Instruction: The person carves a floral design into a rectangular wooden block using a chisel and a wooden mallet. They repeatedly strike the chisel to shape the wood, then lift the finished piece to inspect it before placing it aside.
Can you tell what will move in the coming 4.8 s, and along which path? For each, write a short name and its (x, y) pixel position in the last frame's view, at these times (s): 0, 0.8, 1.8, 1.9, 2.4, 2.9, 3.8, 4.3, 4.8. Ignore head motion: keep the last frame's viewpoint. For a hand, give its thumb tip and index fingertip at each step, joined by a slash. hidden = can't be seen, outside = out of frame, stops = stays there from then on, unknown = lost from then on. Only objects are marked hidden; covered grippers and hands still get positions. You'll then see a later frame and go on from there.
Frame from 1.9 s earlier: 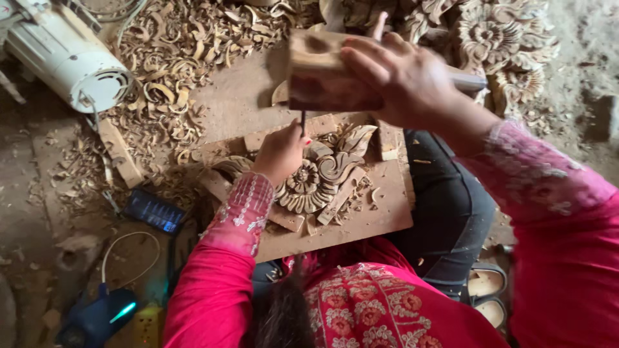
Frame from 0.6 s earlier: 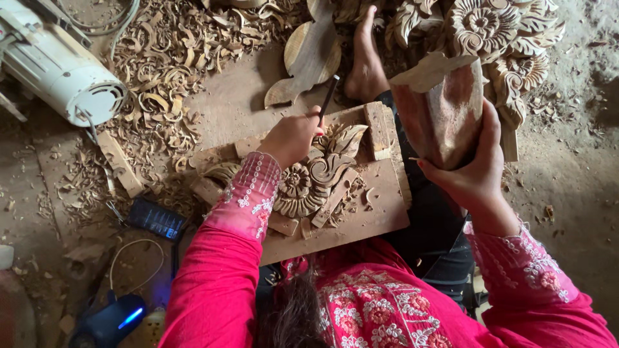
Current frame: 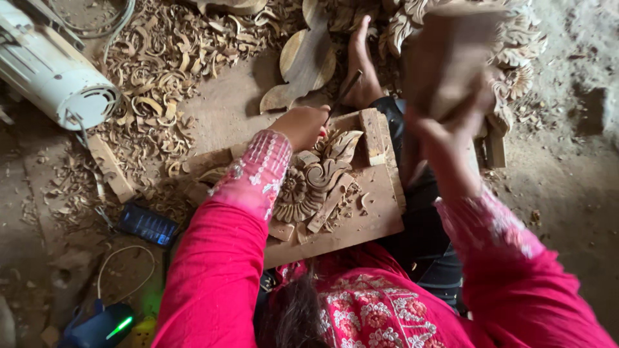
wooden mallet: (445, 82) (395, 81) (385, 74) (438, 46) (361, 92) (392, 166) (494, 88) (417, 90) (473, 58)
thin metal chisel: (340, 99) (335, 108) (317, 112) (310, 118) (301, 136) (272, 144) (355, 104) (349, 117) (330, 115)
left hand: (317, 128)/(322, 119) (315, 130)/(317, 123) (310, 143)/(311, 122) (309, 143)/(306, 127) (305, 148)/(300, 138) (294, 154)/(293, 155) (332, 134)/(333, 128) (322, 135)/(330, 127) (322, 140)/(324, 124)
right hand: (409, 117)/(470, 61) (404, 107)/(433, 48) (396, 100)/(406, 48) (401, 84)/(412, 39) (365, 114)/(359, 70) (391, 199)/(418, 148) (443, 127)/(499, 86) (427, 129)/(445, 84) (433, 78)/(503, 35)

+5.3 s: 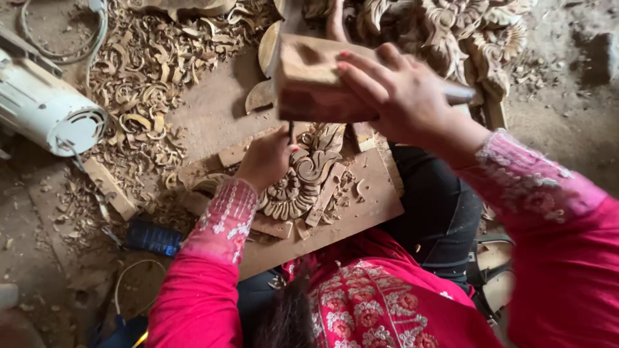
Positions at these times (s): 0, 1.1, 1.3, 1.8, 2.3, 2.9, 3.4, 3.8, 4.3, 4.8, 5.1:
wooden mallet: (343, 82) (379, 131) (367, 132) (362, 140) (350, 47) (285, 37) (306, 31) (291, 74) (350, 154) (324, 152) (188, 88)
thin metal chisel: (290, 137) (235, 164) (336, 204) (236, 130) (252, 123) (261, 118) (267, 115) (242, 138) (210, 168) (219, 160) (218, 151)
left hand: (289, 145)/(289, 143) (271, 168)/(274, 170) (342, 214)/(353, 216) (257, 140)/(255, 140) (267, 137)/(266, 137) (275, 137)/(268, 128) (276, 144)/(270, 139) (279, 168)/(284, 167) (234, 162)/(231, 161) (239, 157)/(236, 159) (241, 153)/(236, 155)
right hand: (361, 105)/(335, 64) (387, 174)/(401, 108) (383, 175)/(388, 109) (381, 178)/(382, 119) (320, 81)/outside (300, 75)/(271, 13) (301, 72)/(279, 24) (308, 94)/(301, 52) (364, 193)/(370, 132) (342, 191)/(342, 125) (219, 132)/(174, 61)

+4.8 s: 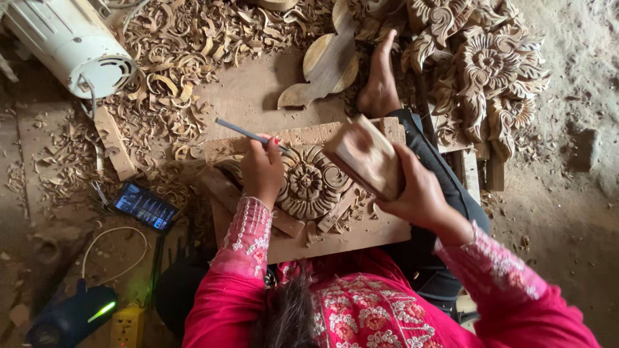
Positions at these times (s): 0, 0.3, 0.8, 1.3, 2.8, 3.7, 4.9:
wooden mallet: (368, 159) (308, 54) (281, 56) (334, 23) (381, 104) (245, 96) (360, 41)
thin metal chisel: (253, 136) (256, 128) (265, 124) (286, 118) (238, 155) (251, 153) (294, 123)
left hand: (274, 140)/(270, 141) (278, 137)/(272, 137) (281, 135)/(274, 135) (295, 143)/(288, 137) (260, 157)/(254, 158) (270, 155)/(263, 155) (297, 152)/(289, 136)
right hand: (373, 200)/(394, 139) (304, 107)/(322, 24) (280, 50)/(289, 12) (304, 49)/outside (371, 163)/(416, 88) (254, 111)/(219, 65) (330, 68)/(341, 5)

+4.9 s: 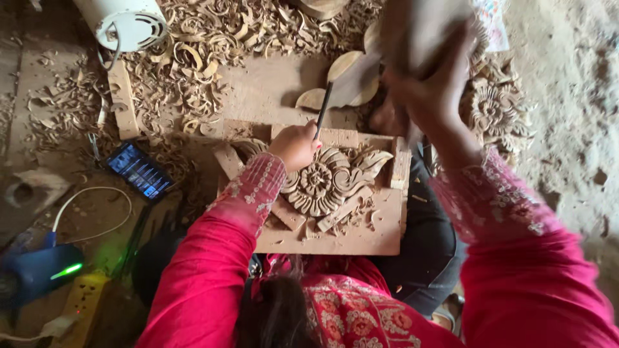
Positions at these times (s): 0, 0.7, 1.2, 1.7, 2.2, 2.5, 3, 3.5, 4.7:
wooden mallet: (426, 43) (415, 101) (378, 64) (281, 39) (323, 57) (327, 70) (371, 49) (393, 170) (396, 188)
thin metal chisel: (322, 113) (254, 141) (257, 145) (262, 137) (283, 124) (285, 129) (296, 117) (222, 163) (349, 122)
left hand: (319, 140)/(313, 125) (279, 143)/(273, 143) (283, 144)/(275, 144) (287, 144)/(280, 143) (299, 140)/(290, 139) (299, 141)/(291, 136) (305, 143)/(298, 139) (249, 168)/(248, 168) (344, 134)/(343, 136)
right hand: (391, 62)/(419, 9) (399, 152)/(455, 88) (372, 135)/(455, 41) (290, 82)/outside (336, 78)/(328, 29) (342, 83)/(319, 48) (349, 80)/(382, 13) (396, 210)/(417, 157) (396, 227)/(420, 178)

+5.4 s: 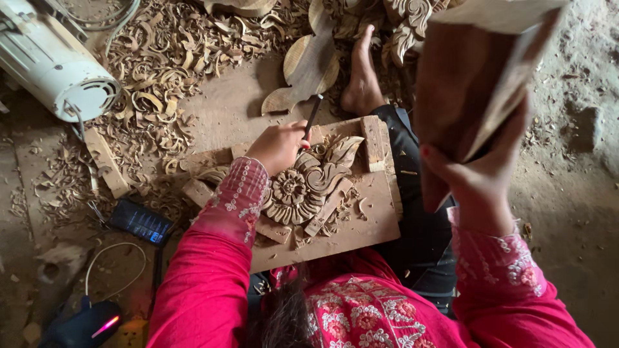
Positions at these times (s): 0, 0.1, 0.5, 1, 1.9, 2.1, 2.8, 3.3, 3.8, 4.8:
wooden mallet: (474, 87) (493, 83) (388, 64) (459, 59) (367, 73) (403, 44) (387, 164) (386, 164) (473, 99) (449, 48)
thin metal chisel: (310, 121) (312, 123) (323, 121) (318, 112) (301, 119) (299, 117) (261, 130) (321, 127) (345, 125) (316, 109)
left hand: (299, 136)/(302, 136) (299, 138)/(303, 136) (308, 144)/(307, 134) (302, 141)/(307, 121) (303, 143)/(297, 139) (301, 145)/(297, 144) (288, 144)/(283, 144) (318, 139)/(320, 135) (319, 136)/(332, 130) (315, 136)/(309, 128)
right hand: (430, 154)/(519, 94) (440, 153)/(537, 91) (395, 100)/(413, 60) (433, 76)/(519, 23) (377, 89)/(378, 52) (366, 85)/(387, 36) (398, 202)/(412, 147) (396, 205)/(410, 147) (432, 149)/(500, 112) (416, 69)/(498, 20)

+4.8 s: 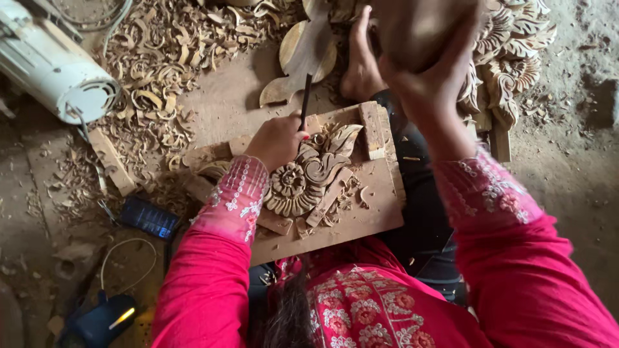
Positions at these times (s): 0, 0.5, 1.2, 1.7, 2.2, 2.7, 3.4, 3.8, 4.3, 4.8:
wooden mallet: (424, 34) (348, 68) (344, 75) (383, 121) (387, 163) (386, 161) (416, 131) (486, 104) (414, 107) (469, 77)
thin metal chisel: (305, 105) (295, 118) (291, 120) (294, 125) (297, 130) (327, 132) (346, 142) (349, 131) (336, 130) (315, 125)
left hand: (306, 133)/(300, 126) (302, 135)/(295, 130) (296, 140)/(292, 137) (276, 179)/(280, 181) (305, 144)/(307, 144) (320, 140)/(323, 129) (332, 143)/(337, 142) (324, 141)/(333, 138) (323, 145)/(322, 137) (307, 144)/(310, 140)
right hand: (393, 59)/(470, 0) (355, 94)/(339, 36) (344, 101)/(330, 51) (381, 169)/(410, 96) (392, 208)/(411, 144) (395, 205)/(409, 144) (423, 162)/(459, 129) (441, 146)/(521, 104) (426, 128)/(463, 78) (415, 106)/(518, 48)

